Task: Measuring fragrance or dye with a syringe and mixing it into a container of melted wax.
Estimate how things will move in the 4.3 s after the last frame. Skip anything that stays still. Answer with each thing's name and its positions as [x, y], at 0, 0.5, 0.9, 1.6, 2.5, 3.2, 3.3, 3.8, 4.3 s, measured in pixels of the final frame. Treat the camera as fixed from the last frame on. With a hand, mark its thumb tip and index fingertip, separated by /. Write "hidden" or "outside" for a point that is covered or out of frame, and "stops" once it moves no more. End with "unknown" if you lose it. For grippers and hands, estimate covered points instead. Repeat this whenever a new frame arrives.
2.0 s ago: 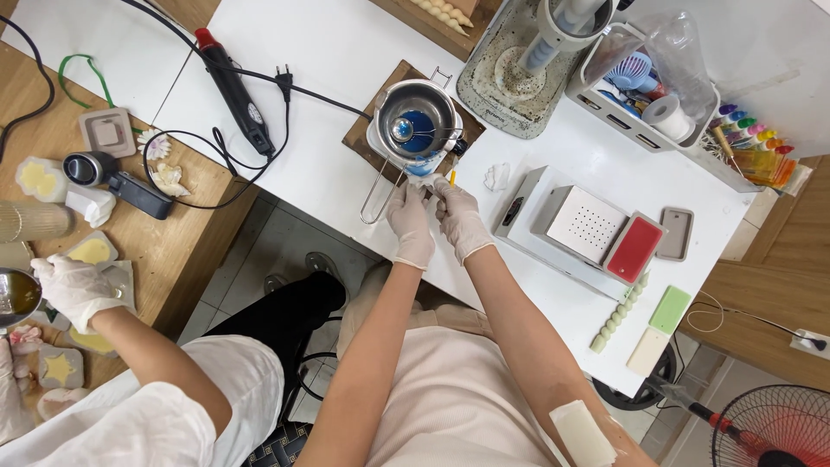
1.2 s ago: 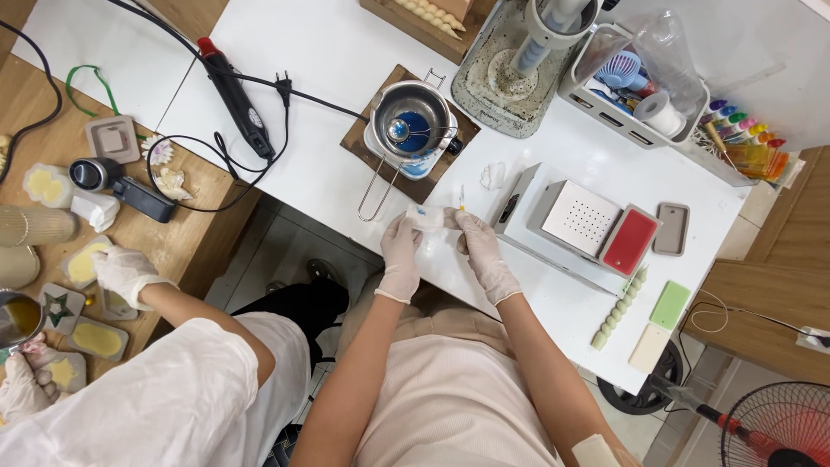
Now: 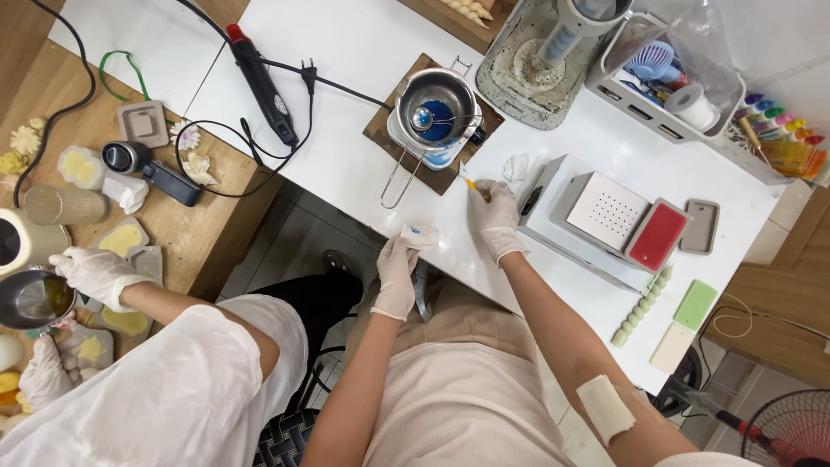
blue-stained folded tissue: [418, 236] [424, 232] [426, 229] [437, 173] [466, 159] [445, 162] [445, 163] hidden hidden
right hand: [473, 191]/[479, 186] [474, 176]/[480, 168] [439, 225]/[442, 216] [434, 186]/[435, 176] [467, 174]/[469, 156] [427, 190]/[434, 162] [427, 190]/[435, 162] [427, 189]/[434, 158] [440, 188]/[434, 159]

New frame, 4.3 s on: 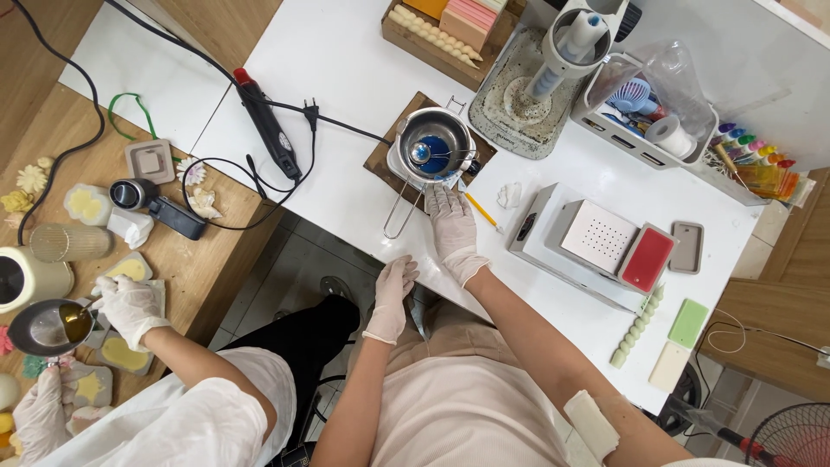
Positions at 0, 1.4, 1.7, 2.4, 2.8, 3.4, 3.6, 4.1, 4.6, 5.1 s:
blue-stained folded tissue: hidden [457, 245] [459, 238] [442, 192] [436, 192] [435, 194] [439, 195] [451, 193] [427, 198] [421, 196]
left hand: [401, 262]/[411, 257] [444, 255]/[449, 252] [445, 253]/[449, 249] [428, 278]/[438, 275] [431, 280]/[442, 278] [439, 276]/[450, 273] [440, 272]/[451, 271] [441, 270]/[452, 269] [440, 272]/[451, 271] [437, 271]/[446, 273]
right hand: [440, 214]/[433, 188] [477, 240]/[463, 235] [471, 240]/[470, 236] [437, 202]/[439, 195] [441, 213]/[428, 192] [438, 212]/[431, 191] [452, 215]/[436, 195] [457, 213]/[442, 190] [431, 219]/[417, 196] [424, 214]/[407, 192]

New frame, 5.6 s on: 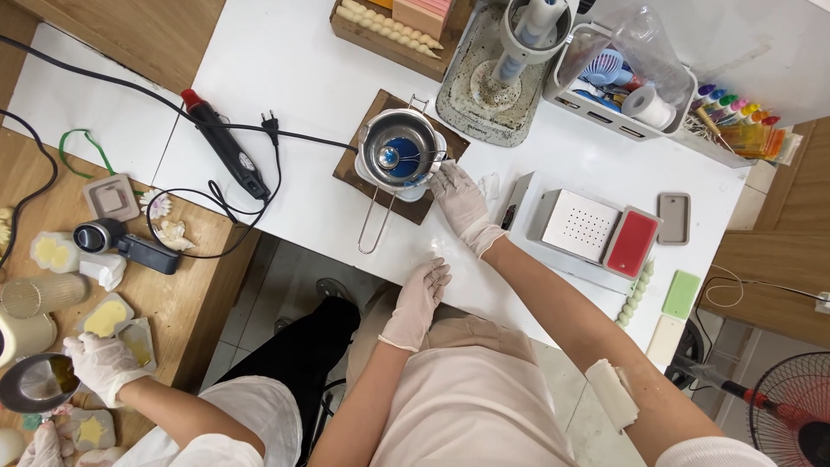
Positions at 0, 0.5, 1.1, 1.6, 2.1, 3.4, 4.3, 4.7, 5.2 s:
blue-stained folded tissue: [440, 170] [430, 185] [405, 215] [454, 232] [469, 242] stops
crumpled white tissue: [489, 185] [489, 185] [489, 185] [489, 185] [487, 175] [420, 194] [402, 195] [435, 188] [429, 226]
left hand: [429, 264]/[440, 261] [432, 264]/[443, 262] [423, 268]/[434, 266] [420, 266]/[430, 262] [417, 265]/[427, 262] [419, 267]/[429, 263] [410, 275]/[419, 274] [415, 274]/[426, 268] [419, 271]/[431, 266]
right hand: [439, 190]/[430, 173] [436, 202]/[427, 184] [418, 224]/[407, 206] [465, 228]/[461, 219] [484, 175]/[485, 169] [405, 192]/[416, 189] [395, 186]/[408, 188] [424, 185]/[433, 187] [428, 228]/[434, 223]

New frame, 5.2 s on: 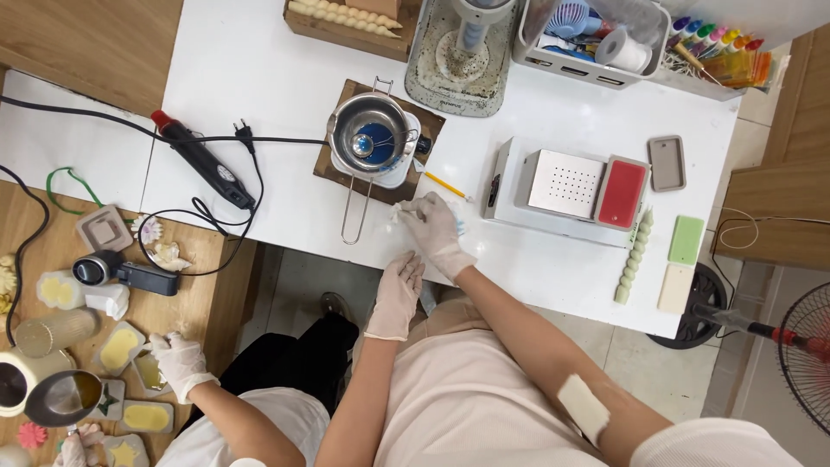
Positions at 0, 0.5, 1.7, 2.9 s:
yellow-handled scraper knife: [444, 184] [444, 184] [444, 184] [423, 186]
blue-stained folded tissue: [460, 228] [445, 231] [439, 170] [428, 154]
crumpled white tissue: [401, 211] [447, 219] [447, 159] [432, 144]
left hand: [402, 259]/[414, 252] [382, 261]/[394, 254] [380, 270]/[391, 262] [355, 287]/[365, 276]
right hand: [403, 214]/[408, 208] [447, 224]/[453, 219] [446, 162]/[447, 159] [443, 198]/[439, 189]

